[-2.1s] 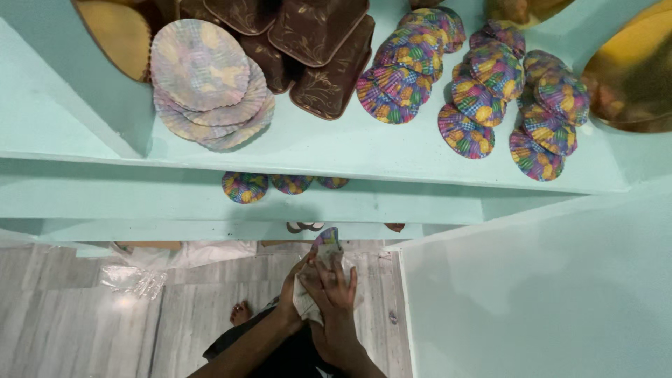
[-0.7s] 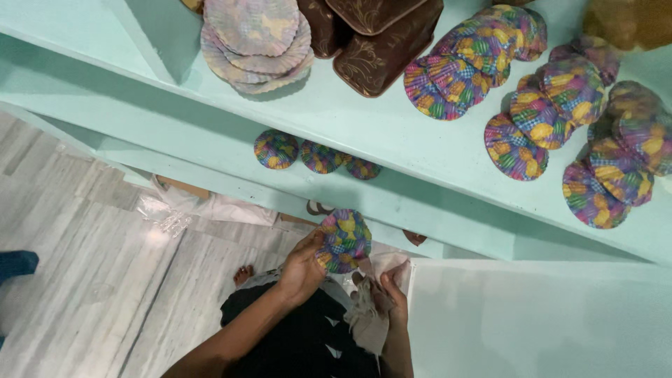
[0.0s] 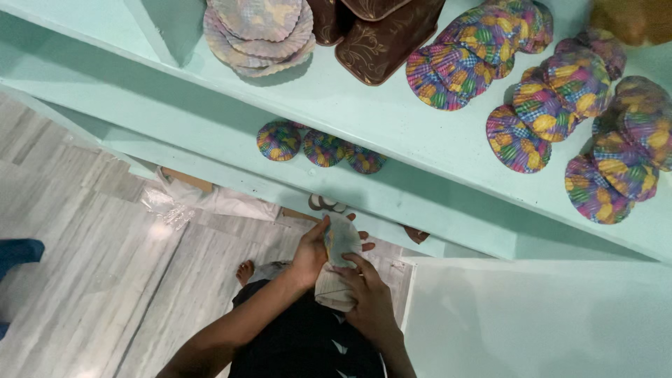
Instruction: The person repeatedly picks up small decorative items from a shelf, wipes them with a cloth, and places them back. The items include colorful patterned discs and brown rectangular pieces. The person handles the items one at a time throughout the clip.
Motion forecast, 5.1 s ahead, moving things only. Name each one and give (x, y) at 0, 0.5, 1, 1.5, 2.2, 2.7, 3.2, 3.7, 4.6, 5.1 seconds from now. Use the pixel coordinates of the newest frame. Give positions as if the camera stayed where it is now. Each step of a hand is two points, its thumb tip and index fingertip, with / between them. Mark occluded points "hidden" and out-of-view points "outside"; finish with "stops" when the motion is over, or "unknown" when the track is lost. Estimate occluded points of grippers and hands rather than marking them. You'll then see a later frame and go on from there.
pale pinkish wiping cloth: (334, 287) (336, 251) (315, 240) (291, 220) (359, 297) (318, 217) (315, 213) (354, 196) (341, 234) (330, 214)
colorful patterned cupcake liner: (341, 242) (330, 232) (318, 222) (293, 202) (307, 185) (317, 172) (300, 187) (315, 189) (315, 129) (293, 91)
left hand: (324, 213)/(355, 215) (307, 217)/(339, 208) (305, 216)/(323, 201) (285, 200)/(295, 178) (287, 102)/(303, 102) (306, 176)/(332, 149) (289, 187)/(320, 165) (293, 175)/(297, 181) (297, 124)/(302, 121) (277, 99)/(279, 93)
right hand: (333, 298)/(338, 271) (335, 257)/(349, 240) (321, 239)/(319, 224) (294, 224)/(292, 213) (370, 274)/(373, 271) (325, 198)/(325, 196) (322, 198)/(321, 192) (342, 199)/(341, 189) (348, 226)/(353, 224) (335, 208)/(339, 206)

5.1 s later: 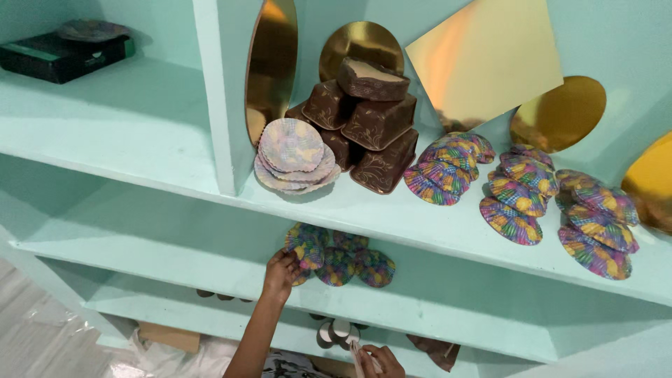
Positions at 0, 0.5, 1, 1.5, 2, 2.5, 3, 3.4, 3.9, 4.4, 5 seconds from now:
pale pinkish wiping cloth: (358, 359) (359, 361) (369, 359) (393, 363) (400, 354) (401, 355) (405, 365) (409, 373) outside outside outside
left hand: (292, 254)/(294, 249) (292, 255)/(296, 251) (309, 246)/(314, 243) (323, 237)/(323, 234) (334, 249)/(334, 241) (344, 249)/(344, 239) (355, 257)/(355, 245) (354, 264)/(355, 248) (357, 267)/(357, 249) (360, 274)/(361, 253) (322, 262)/(331, 257)
right hand: (362, 351)/(365, 348) (360, 351)/(364, 346) (371, 349)/(373, 348) (399, 353)/(400, 349) (404, 341)/(407, 338) (405, 342)/(409, 342) (408, 351)/(412, 350) (412, 360)/(416, 358) (414, 365)/(419, 363) (416, 368)/(420, 366) (403, 367)/(403, 364)

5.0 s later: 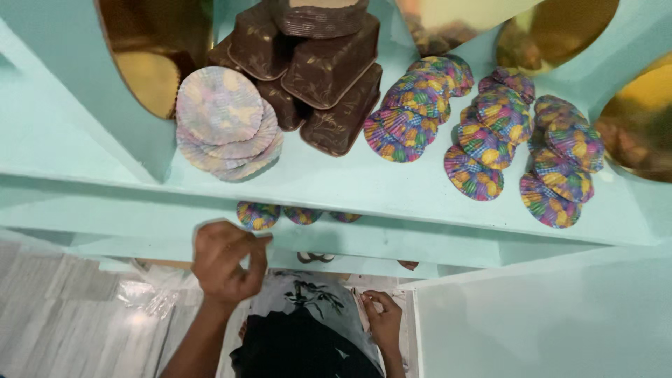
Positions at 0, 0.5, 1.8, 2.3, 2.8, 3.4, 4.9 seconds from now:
pale pinkish wiping cloth: (362, 308) (356, 316) (425, 351) (335, 322) (326, 321) (315, 320) (321, 237)
colorful patterned cupcake liner: (219, 105) (227, 109) (369, 327) (345, 290) (334, 285) (331, 283) (294, 291)
left hand: (259, 238)/(266, 237) (261, 143)/(244, 139) (355, 337)/(346, 332) (306, 316)/(334, 297) (312, 310)/(336, 292) (313, 307)/(326, 292) (269, 278)/(278, 277)
right hand: (363, 294)/(365, 291) (355, 303)/(356, 299) (436, 354)/(446, 312) (342, 325)/(356, 288) (334, 322)/(340, 284) (315, 322)/(331, 285) (341, 199)/(330, 206)

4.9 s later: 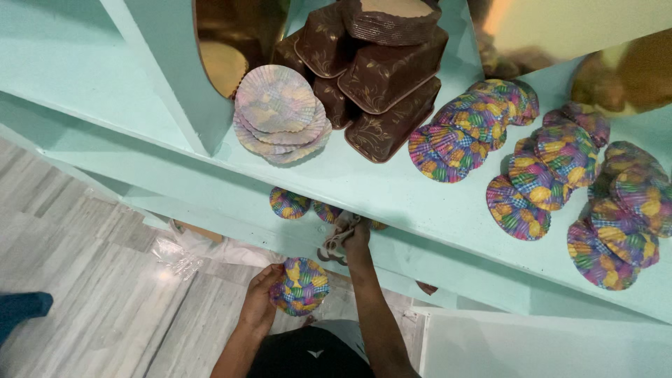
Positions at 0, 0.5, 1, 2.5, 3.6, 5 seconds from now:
pale pinkish wiping cloth: (338, 237) (423, 255) (432, 253) (398, 251) (342, 341) (393, 349)
colorful patterned cupcake liner: (299, 286) (302, 289) (302, 296) (302, 292) (319, 309) (357, 276)
left hand: (277, 267)/(287, 268) (280, 270)/(289, 270) (280, 276)/(288, 275) (279, 277)/(285, 273) (317, 275)/(316, 256) (342, 257)/(350, 253)
right hand: (366, 205)/(354, 208) (430, 222)/(432, 222) (433, 216)/(441, 212) (411, 224)/(405, 222) (342, 297)/(336, 284) (394, 312)/(395, 299)

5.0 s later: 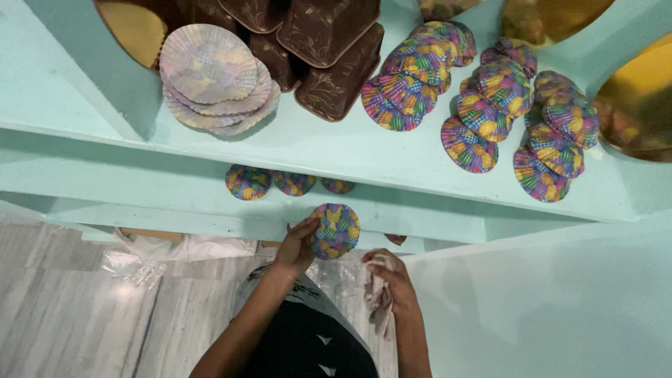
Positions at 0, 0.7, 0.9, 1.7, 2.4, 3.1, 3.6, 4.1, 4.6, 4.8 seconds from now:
pale pinkish wiping cloth: (378, 294) (394, 211) (393, 210) (381, 233) (367, 267) (342, 301) (340, 275) (361, 277) (335, 265) (374, 247)
colorful patterned cupcake liner: (333, 231) hidden hidden hidden (371, 184) (371, 184) (371, 184) hidden hidden hidden
colorful patterned cupcake liner: (208, 64) (208, 64) (208, 64) (208, 64) (205, 63) (352, 251) (349, 261) (346, 270) (342, 272) (340, 273)
left hand: (314, 220)/(321, 216) (299, 212)/(307, 211) (282, 226)/(290, 222) (246, 220)/(256, 223) (205, 105)/(200, 107) (340, 292)/(348, 271) (336, 281)/(351, 288) (335, 272)/(352, 274) (334, 268)/(350, 263) (316, 260)/(339, 255)
right hand: (373, 261)/(371, 250) (410, 172)/(403, 176) (404, 158)/(398, 162) (400, 206)/(392, 201) (387, 239)/(396, 224) (373, 296)/(378, 257) (354, 267)/(356, 238) (388, 247)/(367, 231) (340, 267)/(343, 238) (380, 248)/(364, 239)

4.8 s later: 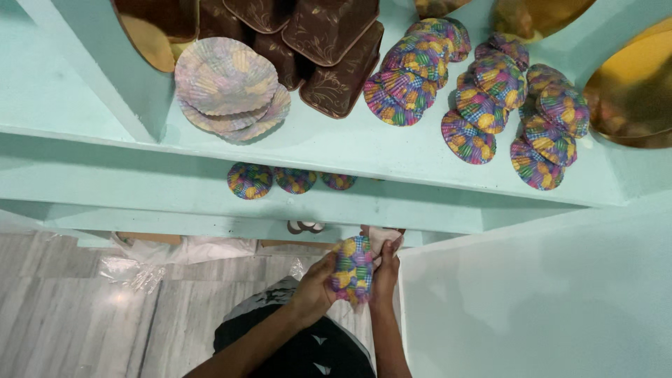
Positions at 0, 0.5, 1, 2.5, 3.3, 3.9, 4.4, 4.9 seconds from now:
pale pinkish wiping cloth: (382, 244) (346, 303) (378, 275) (412, 198) (389, 276) (417, 271) (352, 250) (342, 307)
colorful patterned cupcake liner: (352, 270) (335, 263) (330, 253) hidden hidden hidden hidden hidden
colorful patterned cupcake liner: (226, 76) (226, 76) (226, 76) (226, 76) (226, 74) (379, 243) (392, 267) (346, 264)
left hand: (328, 257)/(350, 252) (318, 239)/(321, 249) (317, 231)/(322, 229) (246, 264)/(249, 260) (247, 109)/(243, 98) (378, 267)/(369, 258) (363, 291)/(379, 285) (338, 243)/(335, 242)
right hand: (389, 244)/(372, 237) (352, 278)/(352, 252) (383, 247)/(378, 240) (414, 167)/(422, 164) (393, 253)/(393, 250) (442, 280)/(426, 245) (401, 234)/(381, 218) (383, 250)/(349, 247)

